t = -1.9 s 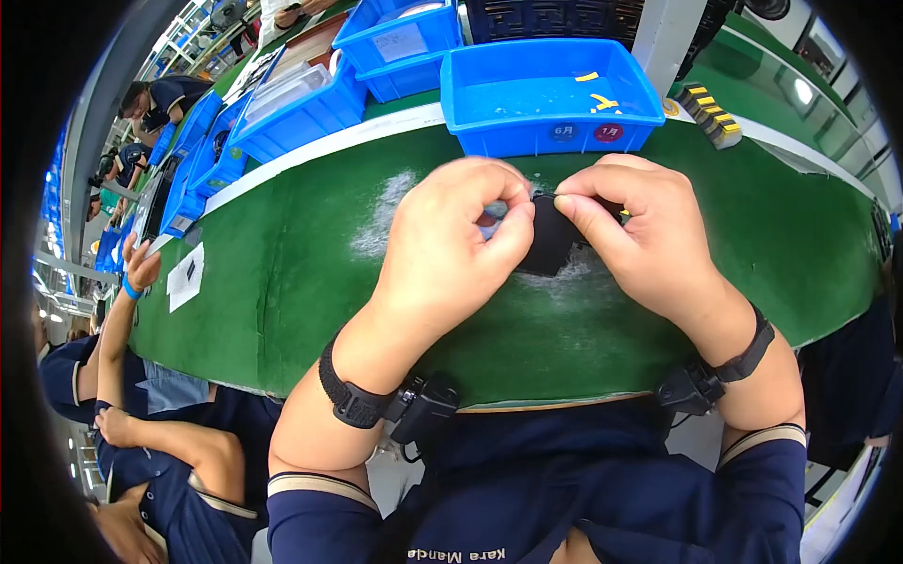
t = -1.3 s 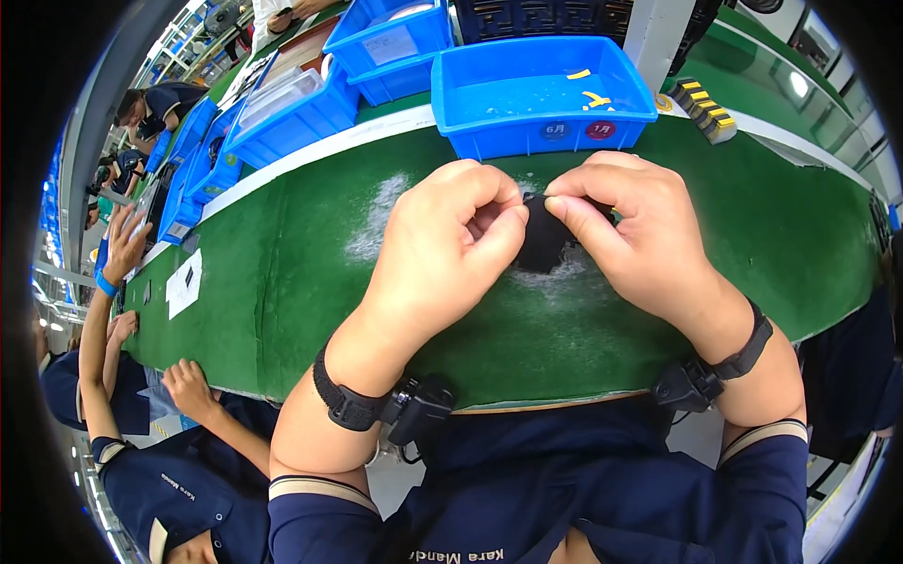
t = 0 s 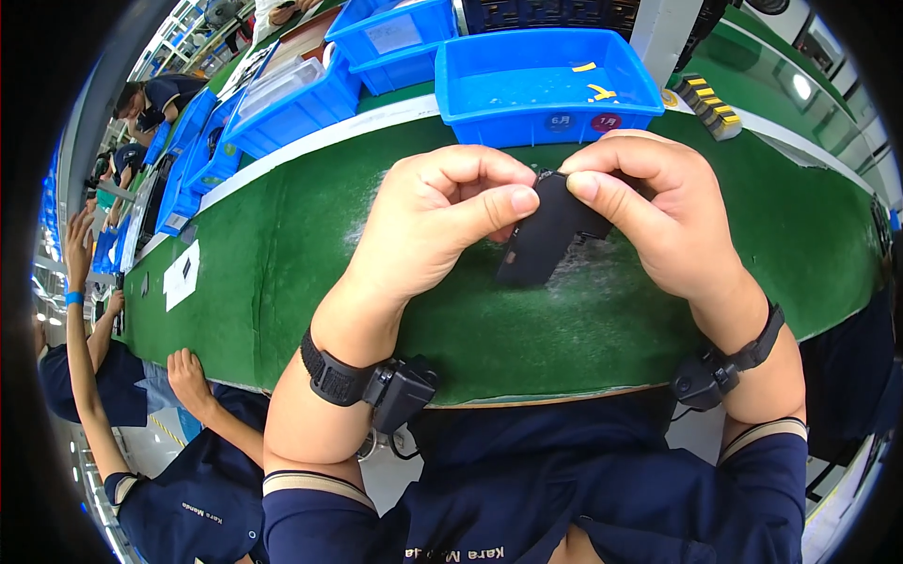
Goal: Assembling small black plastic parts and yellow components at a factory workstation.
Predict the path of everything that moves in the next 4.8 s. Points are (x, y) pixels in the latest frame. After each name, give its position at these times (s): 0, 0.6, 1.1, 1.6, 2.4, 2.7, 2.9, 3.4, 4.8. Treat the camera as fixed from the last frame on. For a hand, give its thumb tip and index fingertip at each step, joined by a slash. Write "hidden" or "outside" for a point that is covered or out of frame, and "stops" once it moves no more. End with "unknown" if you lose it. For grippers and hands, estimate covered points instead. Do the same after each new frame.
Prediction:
black L-shaped plastic part: (549, 227) (557, 216) (553, 220) (548, 224) (535, 212) (522, 203) (519, 205) (520, 216) hidden
black adhesive tape strip: hidden hidden hidden hidden hidden hidden hidden outside (556, 183)
left hand: (526, 195)/(528, 185) (525, 207)/(521, 194) (526, 206)/(526, 198) (525, 198)/(526, 194) (509, 182)/(513, 178) (493, 171)/(497, 176) (492, 174)/(496, 178) (496, 185)/(500, 187) unknown
right hand: (579, 186)/(572, 180) (589, 169)/(585, 168) (580, 173)/(573, 175) (578, 175)/(569, 179) (578, 172)/(570, 181) (684, 50)/(673, 43) (732, 9)/outside outside (572, 185)/(567, 169)

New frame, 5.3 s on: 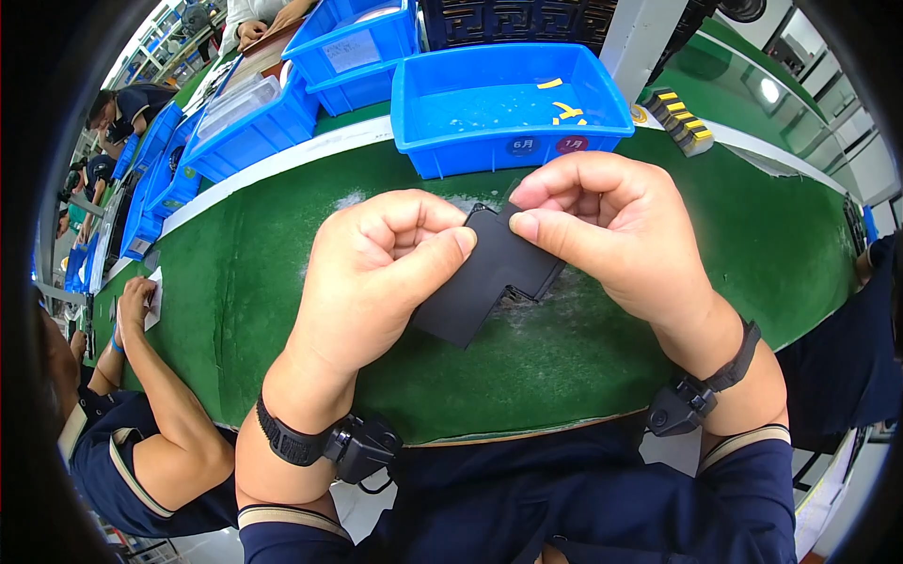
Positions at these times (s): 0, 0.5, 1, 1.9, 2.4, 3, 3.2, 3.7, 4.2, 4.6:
black L-shaped plastic part: (490, 271) (489, 272) (491, 250) (504, 265) (481, 252) (468, 243) (474, 238) (481, 229) (467, 238) (295, 174)
black adhesive tape strip: (511, 214) (512, 209) (513, 202) (528, 221) (495, 200) (488, 173) (481, 174) hidden hidden hidden
left hand: (464, 237)/(471, 234) (470, 244)/(472, 240) (449, 220)/(456, 212) (462, 238)/(468, 226) (446, 216)/(454, 212) (441, 204)/(448, 198) (441, 207)/(449, 200) (445, 220)/(435, 199) (442, 197)/(449, 193) (284, 148)/(293, 153)
right hand: (524, 225)/(521, 205) (508, 234)/(506, 220) (530, 219)/(506, 190) (534, 202)/(527, 208) (540, 212)/(533, 193) (512, 251)/(511, 241) (520, 235)/(516, 224) (525, 238)/(519, 222) (528, 244)/(524, 228) (538, 202)/(533, 196)

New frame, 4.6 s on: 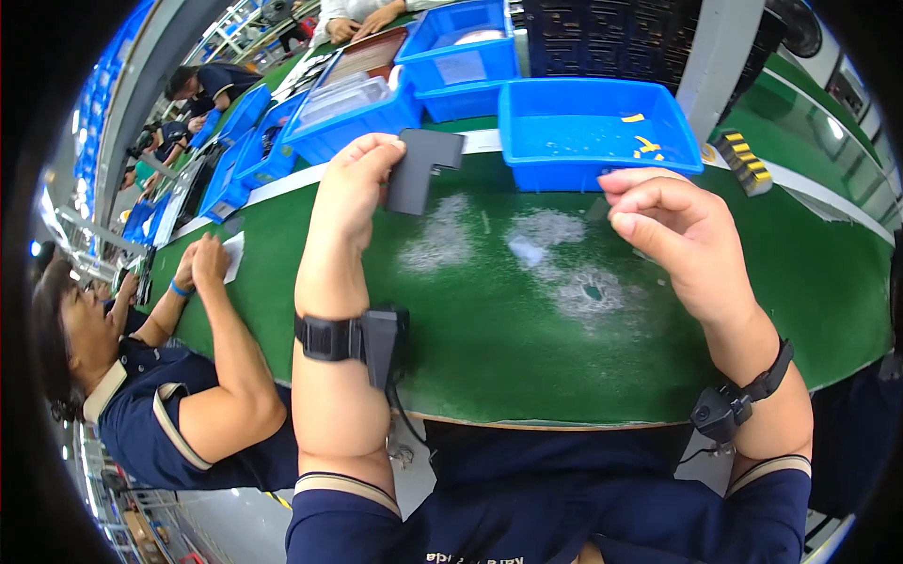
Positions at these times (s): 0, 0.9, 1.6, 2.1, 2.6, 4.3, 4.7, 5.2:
black L-shaped plastic part: (419, 166) (296, 216) hidden hidden hidden hidden hidden hidden
small liner piece with one yellow strip: (657, 242) (657, 242) (657, 242) (637, 236) hidden (453, 170) (463, 175) (473, 172)
stack of yellow-and-black striped sticker sheets: (742, 161) (742, 161) (742, 161) (742, 161) (742, 161) hidden (730, 153) (734, 101)
left hand: (399, 143)/(406, 149) (505, 169)/(498, 144) (515, 200)/(524, 189) (505, 208)/(511, 199) (495, 207)/(505, 184) (439, 162)/(438, 155) (448, 176)/(441, 163) (460, 170)/(458, 143)
right hand: (620, 220)/(616, 214) (610, 222)/(608, 219) (654, 159)/(659, 160) (646, 240)/(658, 231) (628, 239)/(637, 226) (721, 134)/(719, 134) (725, 172)/(749, 151) (723, 151)/(750, 95)

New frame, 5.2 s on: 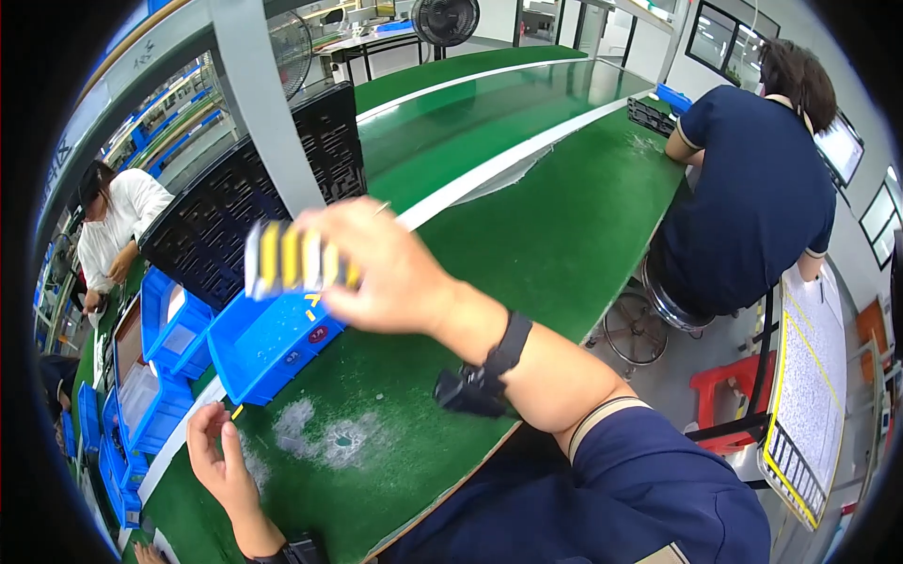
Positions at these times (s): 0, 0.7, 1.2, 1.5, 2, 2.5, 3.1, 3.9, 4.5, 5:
stack of yellow-and-black striped sticker sheets: (299, 259) (291, 465) (296, 459) (298, 466) (294, 447) (298, 450) (287, 427) (346, 442) (366, 440) hidden
yellow rubber band: hidden hidden hidden hidden hidden hidden (334, 380) (364, 379) (365, 248) (371, 244)
left hand: (223, 426)/(210, 407) (296, 451)/(271, 409) (293, 452)/(267, 410) (299, 451)/(268, 406) (282, 450)/(265, 412) (288, 447)/(275, 412) (267, 434)/(269, 412) (345, 450)/(330, 415) (369, 463)/(346, 418) unknown
right hand: (334, 285)/(315, 229) (318, 457)/(287, 443) (330, 451)/(302, 426) (329, 467)/(299, 441) (334, 436)/(305, 410) (335, 441)/(307, 417) (334, 412)/(295, 379) (374, 354)/(374, 351) (372, 233)/(374, 235) (385, 233)/(387, 233)

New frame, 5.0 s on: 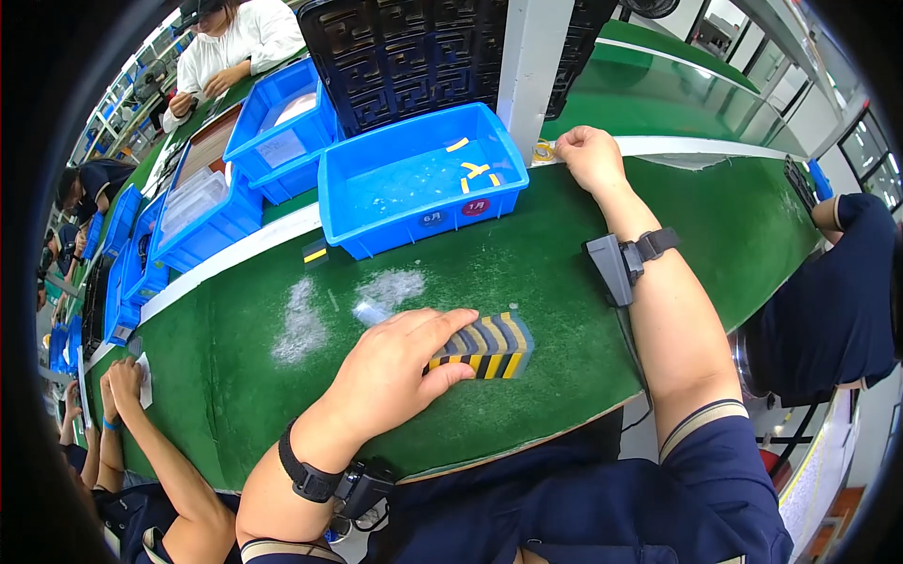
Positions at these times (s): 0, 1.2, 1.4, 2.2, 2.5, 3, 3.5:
stack of yellow-and-black striped sticker sheets: hidden (439, 356) (429, 355) (578, 167) (543, 190) (536, 187) (534, 194)
right hand: (562, 146)/(562, 148) (464, 338)/(418, 272) (456, 338)/(416, 271) (582, 159)/(562, 150) (541, 177)/(532, 178) (535, 178)/(539, 175) (541, 180)/(545, 144)

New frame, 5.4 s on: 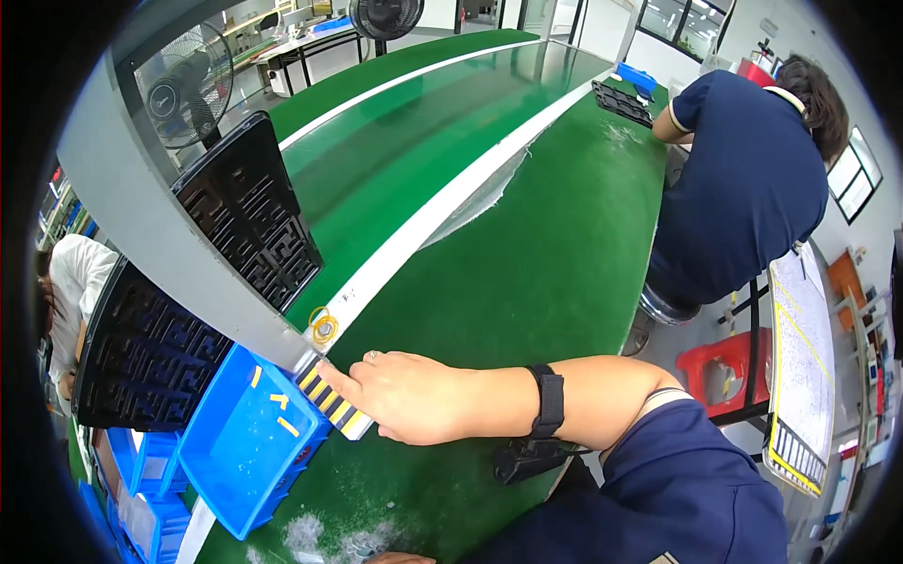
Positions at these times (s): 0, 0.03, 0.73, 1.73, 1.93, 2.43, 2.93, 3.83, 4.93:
short yellow-and-black striped sticker sheet: hidden hidden hidden hidden hidden hidden hidden (353, 328) (342, 367)
left hand: outside outside outside (346, 562)/(326, 541) (349, 558)/(329, 534) (352, 554)/(328, 524) outside outside outside/(298, 556)
right hand: (388, 418)/(332, 362) (388, 418)/(332, 362) (388, 396)/(331, 354) (378, 388)/(325, 352) (379, 388)/(326, 352) (376, 386)/(325, 352) (373, 370)/(337, 344) (362, 326)/(367, 326) (355, 381)/(371, 366)

